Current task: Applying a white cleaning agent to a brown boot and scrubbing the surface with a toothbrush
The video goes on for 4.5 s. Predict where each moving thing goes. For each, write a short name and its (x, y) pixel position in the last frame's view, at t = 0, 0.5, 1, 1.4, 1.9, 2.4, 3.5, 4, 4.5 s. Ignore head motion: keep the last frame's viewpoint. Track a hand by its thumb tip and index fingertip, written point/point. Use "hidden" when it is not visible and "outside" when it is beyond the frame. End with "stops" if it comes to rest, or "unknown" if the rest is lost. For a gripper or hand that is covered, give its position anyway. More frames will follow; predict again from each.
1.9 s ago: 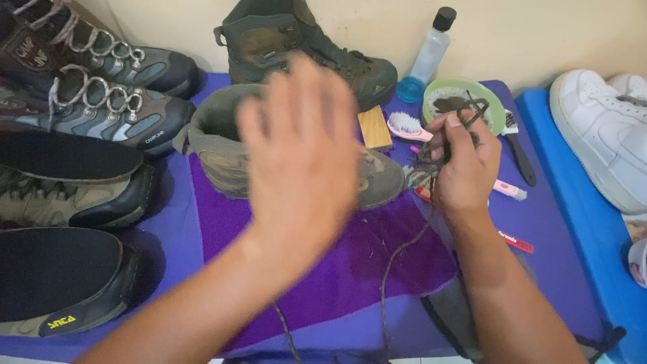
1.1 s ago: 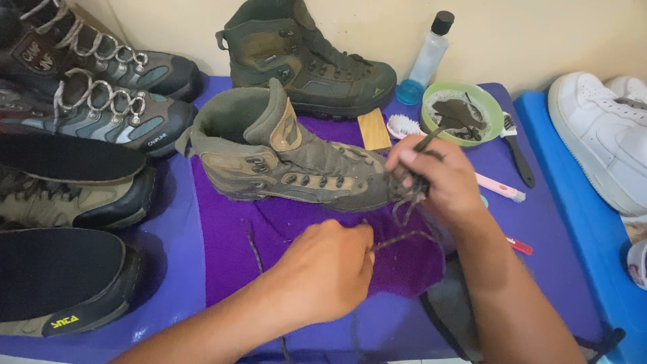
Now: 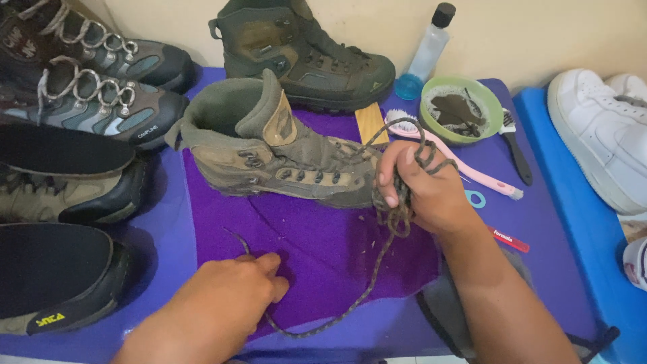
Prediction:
dark shoelace: (399, 192) (376, 219) (390, 207) (393, 201) (406, 183) (419, 163) (541, 201) (522, 202) (529, 212)
left hand: (246, 306)/(273, 300) (266, 299)/(290, 287) (359, 197)/(388, 188) (335, 209)/(342, 197) (338, 271)/(336, 262) (405, 304)/(408, 289) (401, 318)/(410, 294) (368, 243)/(359, 246) (362, 206)/(352, 215)
right hand: (404, 146)/(383, 181) (350, 226)/(316, 196) (358, 214)/(353, 203) (384, 180)/(382, 193) (398, 166)/(387, 169) (418, 142)/(406, 143) (511, 219)/(517, 198) (519, 206)/(545, 195) (418, 134)/(391, 146)

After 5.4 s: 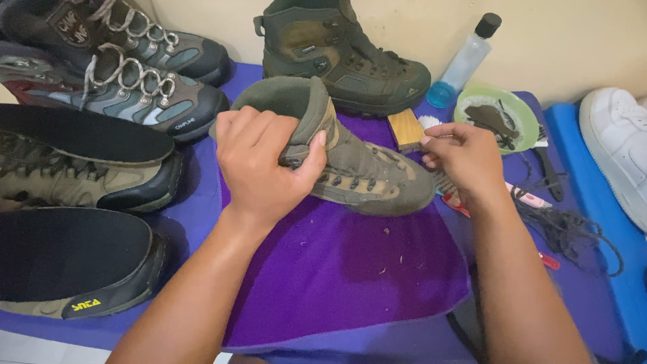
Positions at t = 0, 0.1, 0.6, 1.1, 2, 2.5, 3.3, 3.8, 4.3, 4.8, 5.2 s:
wooden scrub brush: (406, 129) (406, 129) (425, 125) (432, 126) (430, 122) (467, 91) (409, 140) (409, 137) (389, 134) (378, 128) (388, 119)
left hand: (318, 129)/(295, 142) (316, 128)/(292, 141) (307, 132)/(286, 138) (309, 132)/(287, 140) (308, 131)/(289, 130) (309, 131)/(289, 129) (305, 129)/(290, 122) (318, 47)/(287, 63) (306, 67)/(309, 107) (304, 86)/(310, 103) (323, 69)/(314, 115)
right hand: (424, 140)/(425, 137) (426, 138)/(425, 126) (448, 123)/(446, 122) (422, 134)/(454, 127) (450, 125)/(480, 144) (487, 108)/(474, 107) (442, 129)/(430, 133) (443, 128)/(428, 130) (413, 102)/(402, 118) (395, 95)/(391, 110) (412, 88)/(402, 86)

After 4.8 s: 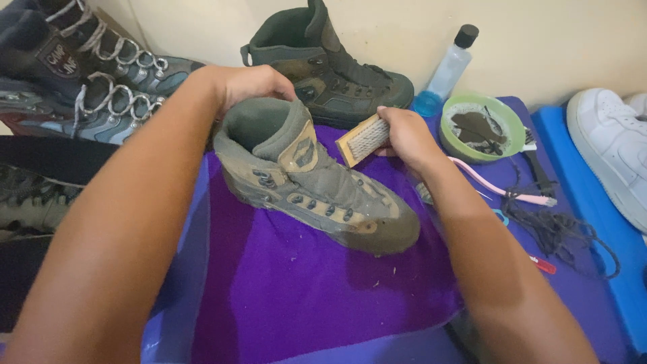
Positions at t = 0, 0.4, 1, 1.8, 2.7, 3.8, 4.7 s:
brown and tan hiking boot: (313, 185) (313, 185) (317, 184) (314, 184) (327, 172) stops
wooden scrub brush: (365, 140) (374, 131) (446, 257) (509, 321) (500, 108) (479, 122) (474, 124)
purple cloth: (323, 255) (324, 254) (323, 257) (325, 261) (340, 247) stops
left hand: (290, 103)/(297, 118) (305, 86)/(300, 130) (305, 178)/(267, 167) (299, 154)/(256, 166) (319, 138)/(282, 167) (315, 141)/(278, 174) (315, 140)/(277, 173)
right hand: (379, 107)/(377, 122) (395, 99)/(386, 97) (461, 218)/(435, 216) (532, 270)/(495, 291) (503, 124)/(519, 115) (479, 134)/(486, 126) (474, 139)/(482, 127)

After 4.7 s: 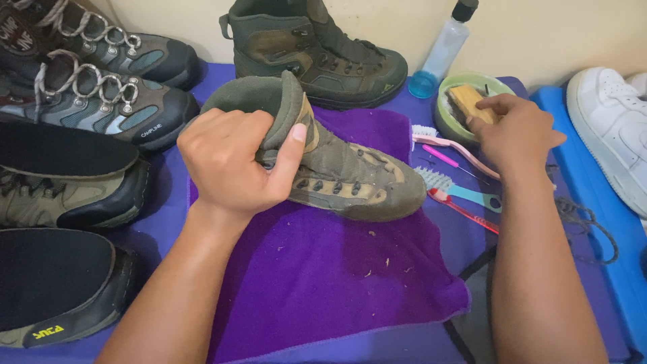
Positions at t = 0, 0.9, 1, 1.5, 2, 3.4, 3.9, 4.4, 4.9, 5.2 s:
brown and tan hiking boot: (311, 158) (311, 158) (311, 159) (312, 158) (311, 159) (310, 157) (310, 158) (308, 158) (304, 157) (295, 161)
wooden scrub brush: (471, 105) (472, 105) (469, 107) (508, 77) (470, 75) (473, 105) (472, 93) (358, 101) (353, 129) (330, 155)
left hand: (296, 122)/(255, 159) (296, 123)/(255, 160) (296, 124)/(256, 160) (294, 123)/(255, 158) (295, 121)/(272, 134) (296, 120)/(266, 144) (297, 120)/(262, 147) (291, 121)/(267, 143) (277, 106)/(273, 121) (311, 104)/(275, 134)
right hand: (470, 121)/(479, 109) (474, 118)/(478, 105) (472, 120)/(475, 110) (531, 80)/(519, 83) (480, 100)/(478, 64) (474, 117)/(477, 104) (490, 100)/(490, 97) (378, 138)/(379, 88) (359, 159)/(361, 90) (355, 164)/(327, 120)

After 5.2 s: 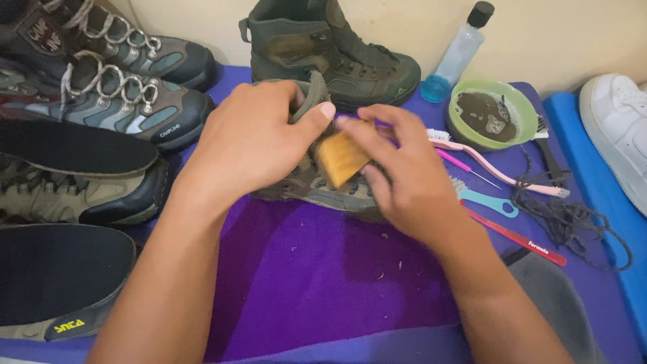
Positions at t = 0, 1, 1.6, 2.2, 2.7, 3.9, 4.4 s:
wooden scrub brush: (346, 157) (357, 144) (333, 125) (332, 147) (342, 163) (345, 128) (360, 144)
left hand: (329, 107)/(292, 135) (304, 98)/(280, 133) (299, 109)/(281, 134) (295, 108)/(310, 117) (297, 110)/(310, 125) (302, 110)/(282, 133) (303, 111)/(285, 131)
right hand: (370, 166)/(344, 122) (351, 169)/(356, 113) (323, 157)/(340, 94) (322, 179)/(334, 116) (338, 190)/(336, 136) (339, 163)/(349, 99) (354, 176)/(355, 118)

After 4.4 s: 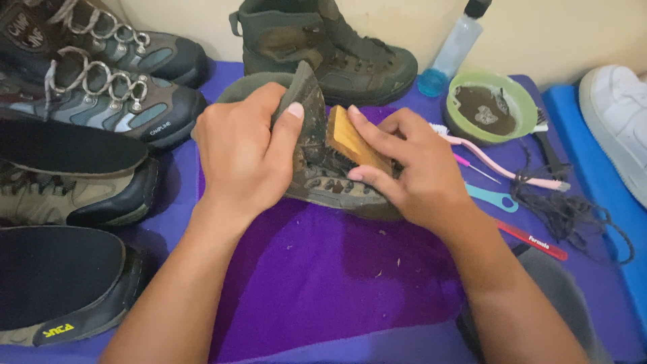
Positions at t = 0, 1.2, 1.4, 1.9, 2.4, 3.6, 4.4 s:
wooden scrub brush: (356, 140) (391, 154) (400, 137) (395, 158) (399, 164) (424, 173) (394, 183)
left hand: (296, 106)/(277, 128) (292, 110)/(272, 136) (291, 109)/(271, 135) (290, 108)/(272, 135) (292, 110)/(269, 139) (294, 110)/(275, 129) (296, 112)/(277, 131)
right hand: (350, 173)/(350, 113) (394, 175)/(374, 137) (403, 158)/(387, 112) (397, 180)/(374, 140) (401, 186)/(376, 146) (427, 192)/(396, 156) (376, 200)/(397, 146)

